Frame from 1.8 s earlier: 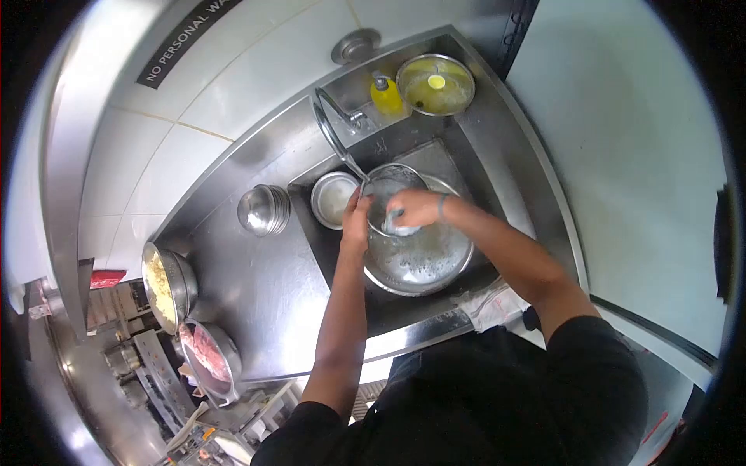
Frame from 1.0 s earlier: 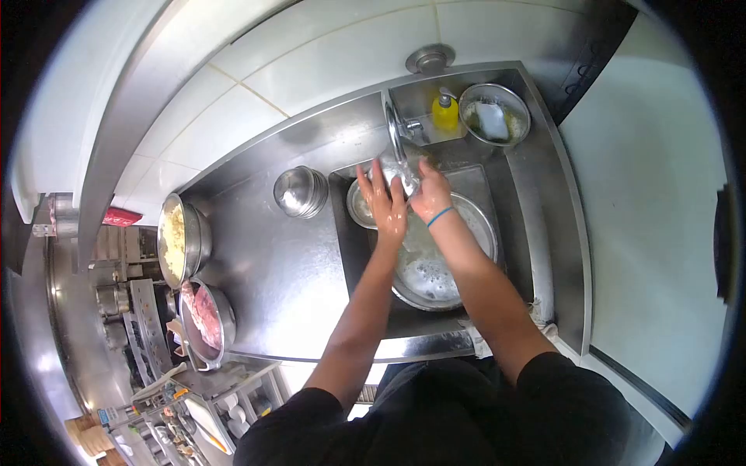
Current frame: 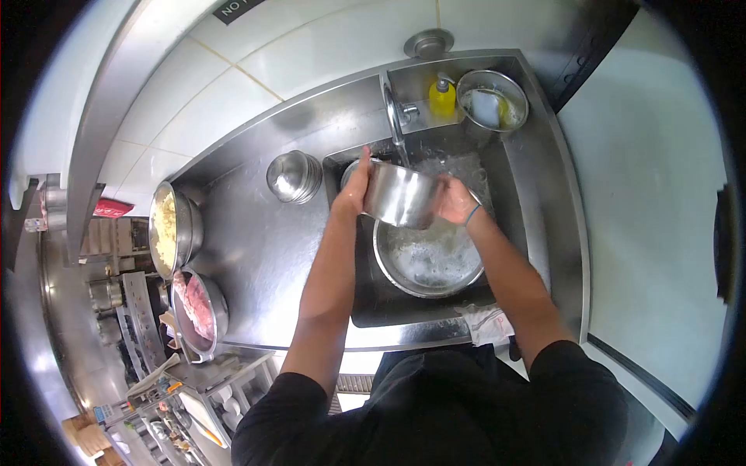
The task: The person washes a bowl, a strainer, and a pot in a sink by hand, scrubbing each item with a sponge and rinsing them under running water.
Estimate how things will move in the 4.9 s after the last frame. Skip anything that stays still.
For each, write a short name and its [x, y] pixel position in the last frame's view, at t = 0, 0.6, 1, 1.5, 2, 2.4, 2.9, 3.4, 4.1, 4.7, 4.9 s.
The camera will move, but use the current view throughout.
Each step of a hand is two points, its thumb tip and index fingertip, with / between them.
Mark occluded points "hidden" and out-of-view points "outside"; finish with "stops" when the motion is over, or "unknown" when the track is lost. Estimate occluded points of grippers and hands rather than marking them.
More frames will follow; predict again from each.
straight-sided steel pot: [402, 195] [396, 182] [380, 165] [390, 183] [279, 232] [244, 215] [242, 204] stops
blue-grey sponge: [485, 107] [485, 107] [485, 107] [485, 107] [485, 107] [485, 107] [478, 99] [479, 96] [469, 236] [398, 184] [419, 189]
small steel bowl: [351, 177] [351, 177] [351, 177] [351, 177] [351, 177] [351, 177] [351, 177] [351, 177] [378, 174] [409, 223] [389, 198]
left hand: [367, 148]/[395, 165] [374, 160]/[366, 156] [365, 192]/[361, 193] [373, 212]/[382, 205] [264, 245]/[275, 232] [236, 235]/[239, 227] [370, 223]/[357, 216] [373, 218]/[370, 200] [378, 195]/[368, 181] [378, 195]/[398, 203] [356, 192]/[375, 185]
right hand: [436, 173]/[420, 179] [406, 160]/[406, 154] [406, 169]/[409, 154] [425, 176]/[424, 148] [423, 234]/[420, 208] [472, 202]/[478, 181] [478, 105]/[481, 98] [485, 105]/[489, 84] [474, 230]/[466, 223] [397, 190]/[395, 185] [411, 196]/[417, 184]

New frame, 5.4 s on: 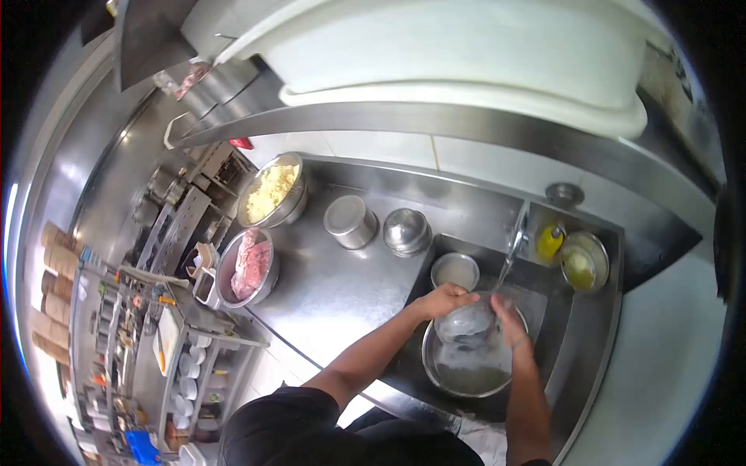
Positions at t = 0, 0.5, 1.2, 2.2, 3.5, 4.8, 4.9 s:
blue-grey sponge: [492, 305] [462, 326] [484, 344] [489, 364] [498, 368] [514, 329] [501, 312]
small steel bowl: [465, 320] [474, 305] [512, 298] [483, 302] [399, 280] [408, 289] [408, 289]
small steel bowl: [455, 273] [455, 273] [455, 273] [455, 273] [455, 273] [471, 264] [477, 280]
left hand: [477, 298]/[462, 312] [462, 297]/[460, 302] [492, 290]/[509, 277] [463, 293]/[466, 291] [375, 295]/[387, 274] [463, 259]/[459, 264] [472, 268]/[469, 279]
right hand: [493, 298]/[490, 300] [463, 336]/[465, 329] [484, 347]/[489, 346] [493, 365]/[497, 364] [503, 366]/[506, 365] [510, 334]/[518, 325] [498, 320]/[508, 306]

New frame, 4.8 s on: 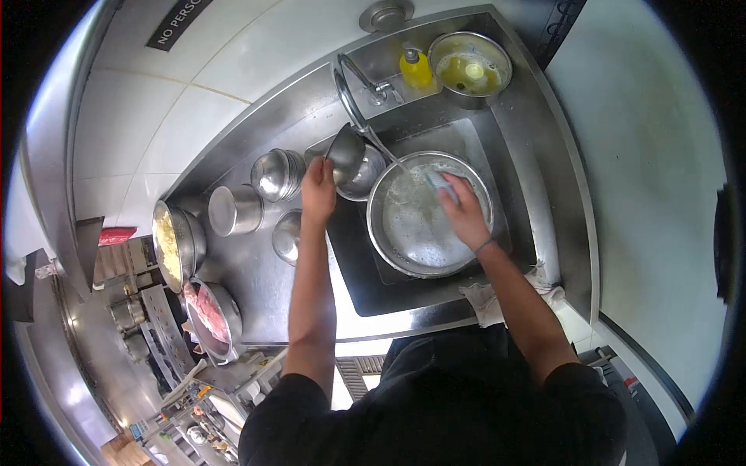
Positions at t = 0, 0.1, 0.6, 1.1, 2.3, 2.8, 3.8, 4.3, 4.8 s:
blue-grey sponge: [441, 185] [406, 183] [428, 165] [388, 170] [446, 184] [419, 195] [396, 210] [457, 226] [467, 221]
small steel bowl: [345, 156] [359, 169] [394, 182] [403, 211] [410, 194] [397, 198] [406, 178] [405, 159] [417, 166]
left hand: [331, 161]/[334, 167] [340, 165]/[350, 175] [355, 178]/[376, 166] [370, 172]/[393, 167] [381, 167]/[388, 172] [374, 187]/[384, 191] [381, 177]/[382, 178] [381, 161]/[380, 147] [393, 159]/[393, 146]
right hand: [438, 194]/[441, 178] [406, 195]/[406, 173] [420, 172]/[425, 159] [393, 186]/[389, 174] [428, 181]/[423, 173] [417, 209]/[415, 202] [402, 208]/[399, 199] [461, 230]/[465, 219] [471, 223]/[474, 216]

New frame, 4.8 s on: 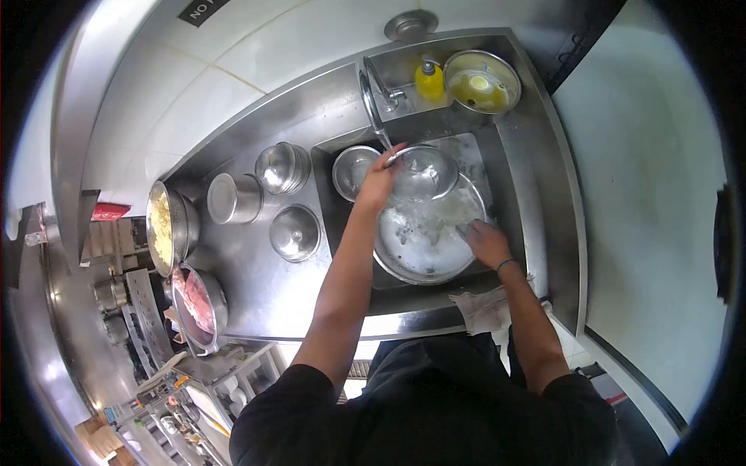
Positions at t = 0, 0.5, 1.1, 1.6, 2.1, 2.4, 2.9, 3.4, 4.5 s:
blue-grey sponge: [464, 231] [455, 240] [456, 243] [456, 238] [450, 241] [452, 239] [481, 205] [465, 233] [445, 198]
small steel bowl: [421, 174] [409, 169] [394, 157] [310, 195] [295, 239] stops
left hand: [400, 165]/[401, 152] [383, 156]/[387, 148] [366, 173]/[377, 141] [287, 223]/[281, 195] [326, 247]/[313, 227] [361, 200]/[363, 183] [369, 201]/[369, 191] [362, 195]/[358, 185] [356, 187]/[359, 190]
right hand: [468, 233]/[471, 227] [461, 242]/[465, 233] [461, 244]/[463, 235] [457, 241]/[459, 233] [453, 242]/[456, 236] [456, 238]/[462, 230] [477, 203]/[486, 202] [464, 233]/[469, 231] [436, 202]/[443, 192]

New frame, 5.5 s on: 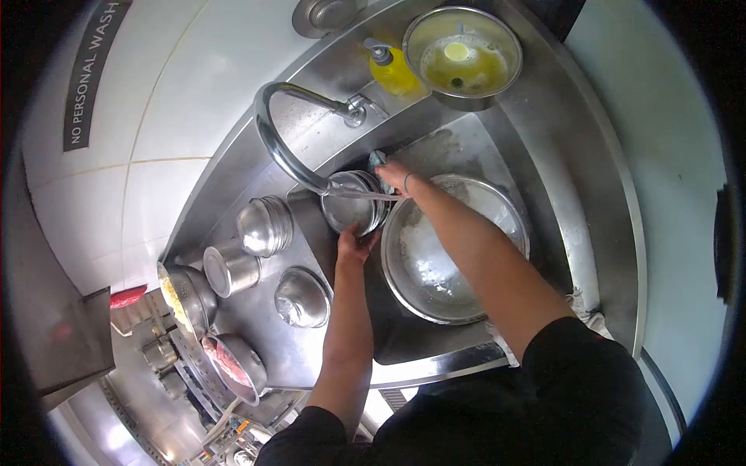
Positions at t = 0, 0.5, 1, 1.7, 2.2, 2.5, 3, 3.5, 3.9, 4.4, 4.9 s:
blue-grey sponge: [378, 161] [361, 165] [478, 219] [496, 199] [395, 254] [394, 219] [391, 309] [416, 233] [349, 214] [398, 229] [453, 172]
small steel bowl: [349, 203] [328, 218] [415, 242] [411, 228] [402, 216] [435, 220] [400, 226] [369, 237] [382, 253] [373, 220] [377, 238]
steel canister with nested bowls: [377, 204] [370, 221] [459, 261] [442, 291] stops
left hand: [355, 221]/[363, 219] [337, 239]/[341, 235] [407, 267]/[407, 262] [387, 229]/[371, 211] [373, 214]/[373, 214] [395, 225]/[402, 225] [409, 260]/[415, 255] [404, 239]/[409, 235] [403, 255]/[414, 259] [388, 235]/[389, 231] [359, 254]/[369, 247]
right hand: [374, 169]/[378, 166] [367, 176]/[371, 166] [472, 225]/[484, 208] [492, 209]/[501, 193] [406, 252]/[404, 239] [413, 228]/[409, 212] [409, 308]/[399, 293] [410, 241]/[408, 237] [361, 225]/[362, 213] [386, 242]/[405, 200] [446, 185]/[459, 159]

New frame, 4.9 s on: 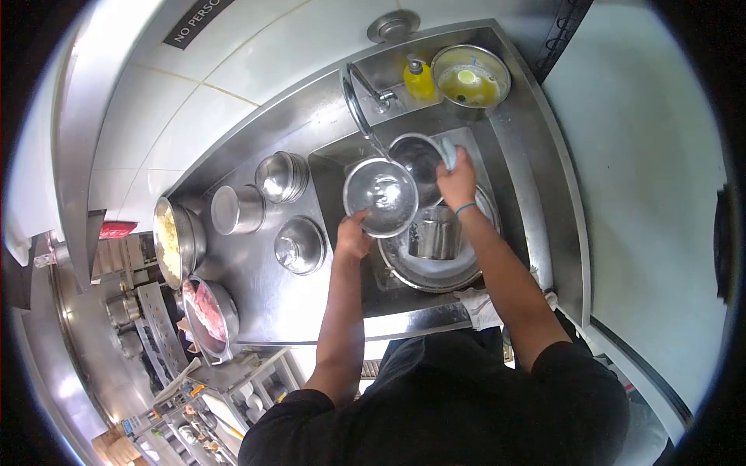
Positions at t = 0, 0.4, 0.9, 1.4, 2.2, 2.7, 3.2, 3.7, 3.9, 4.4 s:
blue-grey sponge: [448, 154] [445, 160] [456, 69] [451, 67] [393, 178] [386, 212] [415, 178] [463, 81] stops
small steel bowl: [380, 198] [367, 182] hidden hidden hidden hidden [394, 166] [384, 157] [360, 159] [412, 136]
small steel bowl: [416, 167] [402, 174] [406, 151] [418, 146] [420, 182] [396, 181] [376, 169] [369, 181] [363, 195] [382, 167]
left hand: [363, 209]/[370, 206] [364, 177]/[369, 182] [383, 157]/[379, 145] [396, 136]/[394, 139] [389, 175]/[397, 182] [406, 212]/[410, 213] [391, 183]/[390, 180] [368, 184]/[377, 178] [358, 192]/[366, 181] [369, 169]/[371, 145]
right hand: [441, 164]/[453, 148] [431, 164]/[452, 153] [456, 73]/[468, 62] [459, 71]/[459, 63] [396, 188]/[397, 179] [399, 217]/[392, 200] [413, 172]/[420, 164] [413, 128]/[414, 100] [374, 165]/[371, 142] [448, 144]/[421, 116]

